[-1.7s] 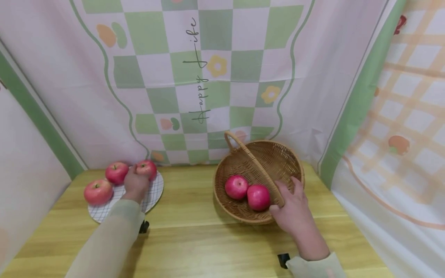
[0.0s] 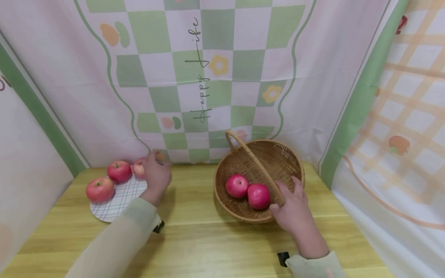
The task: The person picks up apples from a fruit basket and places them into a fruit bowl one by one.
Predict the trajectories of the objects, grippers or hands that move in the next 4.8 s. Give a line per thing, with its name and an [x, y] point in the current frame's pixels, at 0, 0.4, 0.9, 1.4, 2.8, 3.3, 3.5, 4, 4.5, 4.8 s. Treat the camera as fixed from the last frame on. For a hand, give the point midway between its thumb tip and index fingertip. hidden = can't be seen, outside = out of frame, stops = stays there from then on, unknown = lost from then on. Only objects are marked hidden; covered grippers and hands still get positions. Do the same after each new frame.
red apple: [237, 186] [237, 186] [237, 186] [241, 189] [240, 190] [239, 188] [238, 186] [236, 180] [230, 177] [222, 176]
left hand: [174, 156] [221, 162] [251, 175] [257, 184] [255, 190] [254, 188] [253, 185] [249, 179] [243, 177] [233, 172]

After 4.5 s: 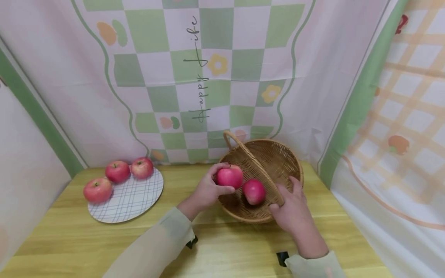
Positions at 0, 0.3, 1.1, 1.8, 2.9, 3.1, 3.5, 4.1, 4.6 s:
red apple: [229, 178] [221, 177] [184, 176] [131, 197] [116, 202] stops
left hand: [242, 177] [233, 173] [194, 177] [145, 194] [126, 201] [126, 199] [131, 191] [174, 185] [222, 189]

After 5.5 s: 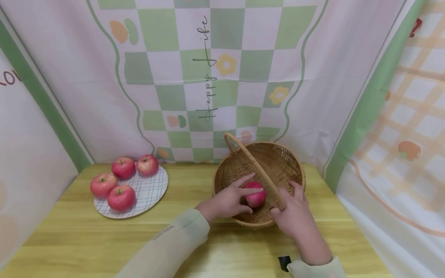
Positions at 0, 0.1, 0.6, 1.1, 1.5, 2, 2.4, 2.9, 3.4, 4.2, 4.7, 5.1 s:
red apple: [254, 195] [255, 194] [252, 193] [248, 191] [247, 192] [248, 196] [248, 198] [247, 192] [244, 182] [227, 188] [194, 184] [171, 181]
left hand: [266, 200] [267, 202] [264, 201] [263, 194] [265, 194] [265, 197] [264, 199] [263, 192] [259, 180] [241, 185] [206, 180] [181, 176]

